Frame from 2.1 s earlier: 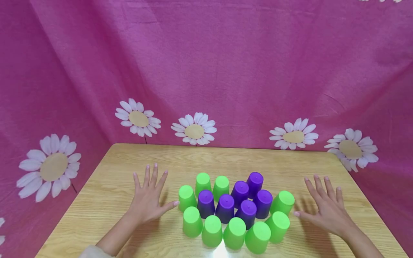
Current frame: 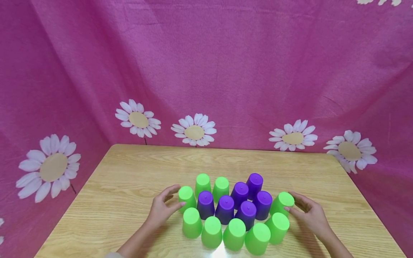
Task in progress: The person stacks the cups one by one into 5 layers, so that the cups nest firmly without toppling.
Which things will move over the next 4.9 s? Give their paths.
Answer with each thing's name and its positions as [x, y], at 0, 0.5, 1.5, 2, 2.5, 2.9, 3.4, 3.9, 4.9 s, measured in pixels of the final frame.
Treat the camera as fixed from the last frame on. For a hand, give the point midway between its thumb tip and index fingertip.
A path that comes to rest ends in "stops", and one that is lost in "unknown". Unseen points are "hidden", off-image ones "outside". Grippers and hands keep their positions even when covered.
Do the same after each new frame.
green plastic cup: [187, 199] [187, 198] [186, 199] [183, 195] [182, 188] [181, 183] [184, 178] [187, 172] [199, 165]
green plastic cup: [283, 204] [283, 203] [283, 204] [285, 201] [286, 199] [287, 193] [289, 187] [288, 183] [270, 169]
left hand: [186, 191] [189, 191] [188, 191] [185, 186] [184, 179] [183, 174] [186, 169] [190, 164] [202, 157]
right hand: [287, 197] [286, 198] [286, 198] [289, 194] [290, 190] [292, 184] [294, 179] [293, 174] [274, 161]

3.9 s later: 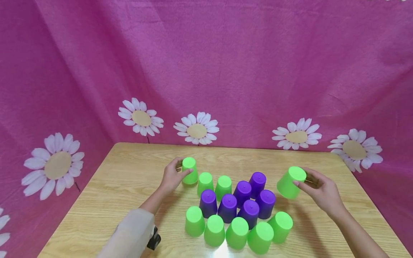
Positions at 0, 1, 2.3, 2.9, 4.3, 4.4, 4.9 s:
green plastic cup: [190, 171] [202, 164] stops
green plastic cup: [291, 182] [273, 168] [242, 162] [238, 161] [229, 158] [228, 159] [223, 160]
left hand: [193, 163] [204, 156] [206, 157] [199, 159] [207, 174] stops
right hand: [296, 174] [278, 160] [246, 154] [242, 153] [234, 150] [233, 150] [227, 152]

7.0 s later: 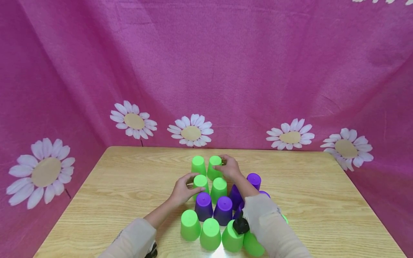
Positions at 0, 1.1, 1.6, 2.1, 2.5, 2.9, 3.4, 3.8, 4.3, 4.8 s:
green plastic cup: [201, 186] [198, 186] [197, 184] [197, 184] [197, 183] [200, 179] [203, 172] [206, 167] [212, 161] [216, 157]
green plastic cup: [219, 188] [219, 188] [219, 188] [218, 189] [219, 189] [219, 185] [225, 177] [229, 171] [234, 165] [243, 159]
left hand: [206, 178] [203, 178] [202, 176] [202, 176] [202, 175] [203, 170] [206, 163] [209, 158] [213, 152] [218, 149]
right hand: [218, 160] [222, 169] [221, 176] [221, 182] [220, 182] [222, 177] [228, 168] [233, 162] [239, 156] [246, 151]

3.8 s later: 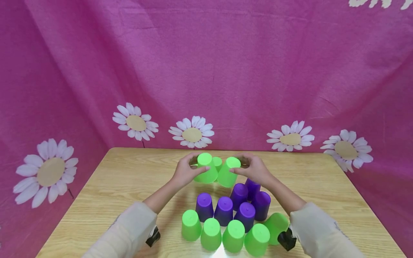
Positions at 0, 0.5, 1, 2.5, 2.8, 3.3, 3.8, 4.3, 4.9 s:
green plastic cup: [206, 168] [212, 162] [216, 159] [232, 159] [233, 161] [235, 168] [234, 171] stops
green plastic cup: [228, 172] [234, 166] [243, 161] [250, 159] [252, 160] [252, 163] [249, 167] stops
left hand: [209, 159] [213, 154] [218, 150] [236, 152] [236, 155] [237, 162] [236, 166] [233, 161] [235, 155]
right hand: [233, 163] [239, 157] [246, 153] [253, 151] [255, 152] [254, 155] [251, 160] stops

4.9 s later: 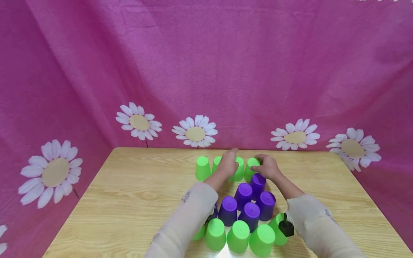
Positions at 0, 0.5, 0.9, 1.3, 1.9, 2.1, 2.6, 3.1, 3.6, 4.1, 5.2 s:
left hand: [239, 155] [238, 151] [228, 151] [221, 153] [211, 158] [207, 162] [201, 172] [199, 180] [198, 191] [198, 204] [200, 214]
right hand: [254, 162] [254, 161] [255, 160] [257, 157] [266, 158] [269, 160] [275, 168] [279, 179] [281, 196] [282, 210] [282, 217]

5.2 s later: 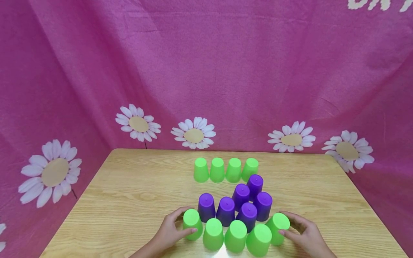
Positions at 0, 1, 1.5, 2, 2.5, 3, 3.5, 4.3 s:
green plastic cup: [192, 224] [189, 221] [186, 217] [184, 214] [181, 212] [180, 209] [179, 206] [178, 200]
green plastic cup: [278, 228] [283, 217] [283, 209] [282, 202] [279, 193] [276, 186] [273, 182] [269, 173]
left hand: [198, 214] [194, 211] [191, 207] [189, 204] [187, 201] [186, 199] [185, 196] [183, 189]
right hand: [278, 217] [287, 206] [288, 199] [285, 191] [281, 183] [277, 176] [274, 172] [270, 164]

